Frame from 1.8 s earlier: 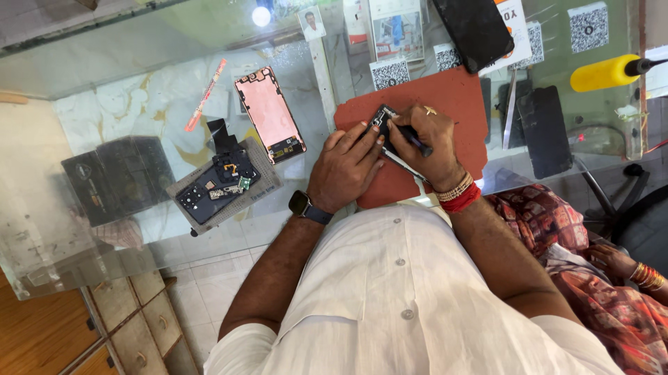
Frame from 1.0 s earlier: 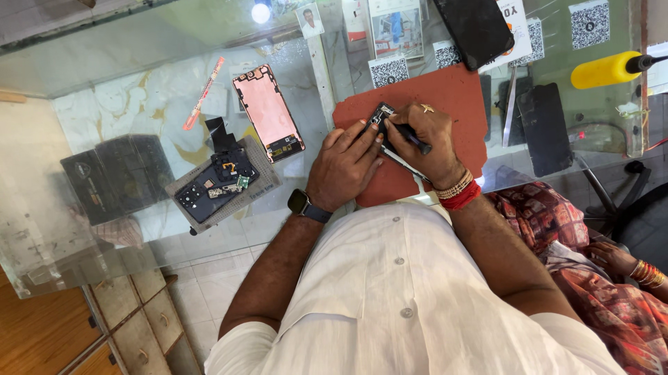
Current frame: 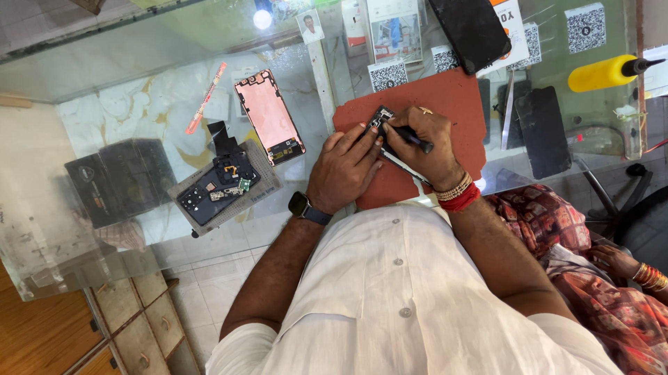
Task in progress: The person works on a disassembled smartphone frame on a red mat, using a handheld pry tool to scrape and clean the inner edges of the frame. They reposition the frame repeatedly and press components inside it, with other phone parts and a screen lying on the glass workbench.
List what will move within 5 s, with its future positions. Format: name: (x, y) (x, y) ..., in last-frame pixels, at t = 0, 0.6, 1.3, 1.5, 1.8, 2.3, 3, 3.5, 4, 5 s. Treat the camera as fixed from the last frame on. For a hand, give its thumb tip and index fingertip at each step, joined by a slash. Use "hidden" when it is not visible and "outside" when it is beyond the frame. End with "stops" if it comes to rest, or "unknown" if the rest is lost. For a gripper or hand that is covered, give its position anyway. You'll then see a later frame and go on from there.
left hand: (380, 164)/(379, 140) (380, 164)/(378, 142) (380, 165)/(378, 142) (381, 166)/(379, 142) (379, 153)/(378, 133) (379, 111)/(379, 111) (370, 102)/(347, 113) (382, 144)/(376, 115) stops

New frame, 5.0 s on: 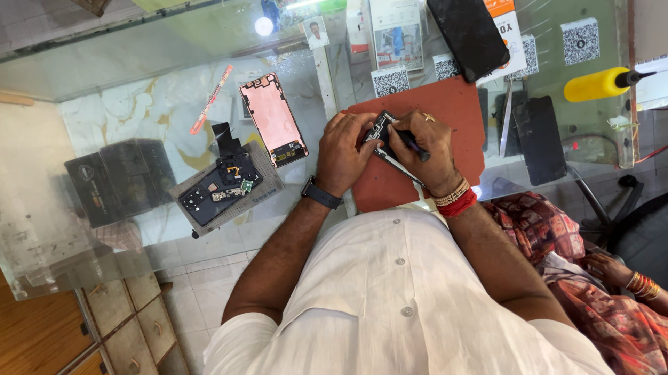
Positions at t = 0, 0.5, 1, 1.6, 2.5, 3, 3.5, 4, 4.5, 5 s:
black and silver smartphone frame: (401, 149) (403, 150) (404, 156) (408, 152) (414, 140) stops
dark-handled metal pry tool: (408, 140) (441, 131) (432, 159) (427, 140) (406, 168) (408, 168) (401, 167) stops
left hand: (380, 144)/(374, 117) (385, 119)/(382, 116) (373, 89)/(368, 95) (370, 194)/(367, 171) (378, 188)/(382, 163) (378, 188)/(381, 163) (378, 185)/(379, 164) (378, 184)/(376, 168) stops
right hand: (390, 129)/(399, 127) (425, 116)/(433, 116) (394, 186)/(424, 157) (429, 144)/(420, 139) (385, 163)/(386, 158) (386, 165)/(388, 160) (379, 160)/(382, 155) stops

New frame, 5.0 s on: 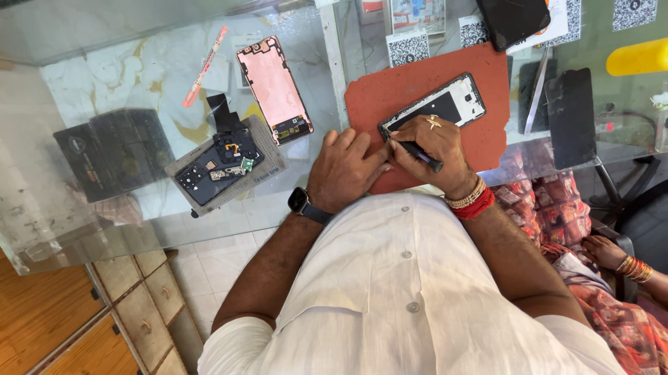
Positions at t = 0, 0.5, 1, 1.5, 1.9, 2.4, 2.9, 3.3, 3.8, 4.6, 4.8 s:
black and silver smartphone frame: (433, 114) (433, 113) (433, 115) (430, 120) (431, 121) (432, 119) (432, 120) (433, 124) (428, 128) (431, 125) (431, 123)
dark-handled metal pry tool: (414, 151) (414, 150) (413, 152) (419, 145) (426, 146) (429, 145) (444, 137) (433, 154) (433, 152) (412, 173) (412, 169)
left hand: (387, 167)/(388, 151) (388, 167)/(390, 146) (387, 167)/(389, 148) (387, 169)/(394, 143) (395, 174)/(392, 147) (400, 166)/(394, 147) (399, 169)/(393, 148) (382, 151)/(380, 131) (369, 121)/(354, 122) (392, 172)/(384, 168) (392, 170)/(385, 166)
right hand: (393, 143)/(397, 138) (392, 143)/(397, 136) (392, 140)/(401, 138) (405, 132)/(414, 130) (408, 131)/(418, 130) (415, 128)/(426, 129) (424, 120)/(431, 117) (411, 149)/(420, 144) (414, 144)/(420, 141) (393, 161)/(396, 157) (393, 159)/(397, 153)

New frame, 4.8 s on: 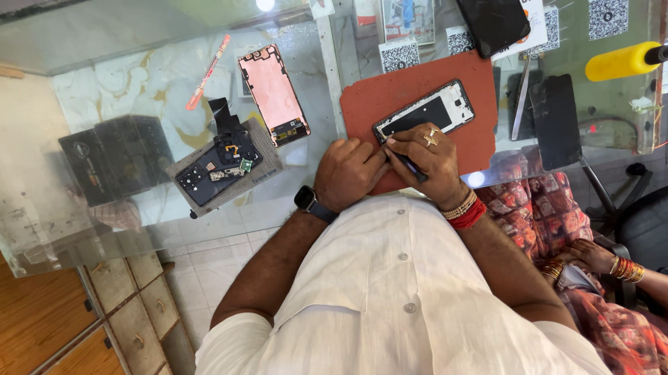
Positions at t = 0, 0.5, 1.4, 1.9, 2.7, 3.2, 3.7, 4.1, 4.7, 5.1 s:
dark-handled metal pry tool: (405, 160) (414, 148) (406, 164) (438, 147) (427, 145) (425, 145) (437, 138) (431, 134) (449, 129) (454, 127)
left hand: (386, 164)/(379, 160) (389, 165)/(389, 148) (389, 162)/(385, 153) (397, 168)/(394, 132) (397, 166)/(397, 136) unknown
right hand: (387, 151)/(390, 145) (401, 136)/(406, 133) (389, 155)/(390, 149) (421, 130)/(427, 125) (412, 137)/(419, 130) (408, 133)/(415, 130) (421, 125)/(428, 121) (420, 123)/(427, 120) (430, 116)/(438, 112) (437, 110)/(448, 110)

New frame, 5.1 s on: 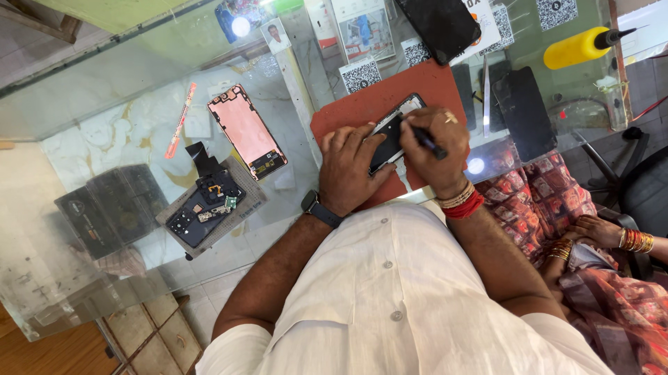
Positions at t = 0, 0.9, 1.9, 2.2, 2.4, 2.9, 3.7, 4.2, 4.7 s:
dark-handled metal pry tool: (423, 136) (436, 124) (423, 141) (416, 154) (422, 144) (413, 152) (404, 162) (400, 166) (406, 168)
left hand: (391, 167)/(382, 136) (391, 166)/(383, 139) (392, 168)/(377, 151) stops
right hand: (405, 123)/(414, 122) (415, 110)/(420, 109) (404, 126)/(413, 126) (402, 134)/(405, 136) (406, 127)/(409, 127) (401, 144)/(403, 139) (399, 152)/(398, 145) (394, 153)/(396, 150) (401, 150)/(400, 150)

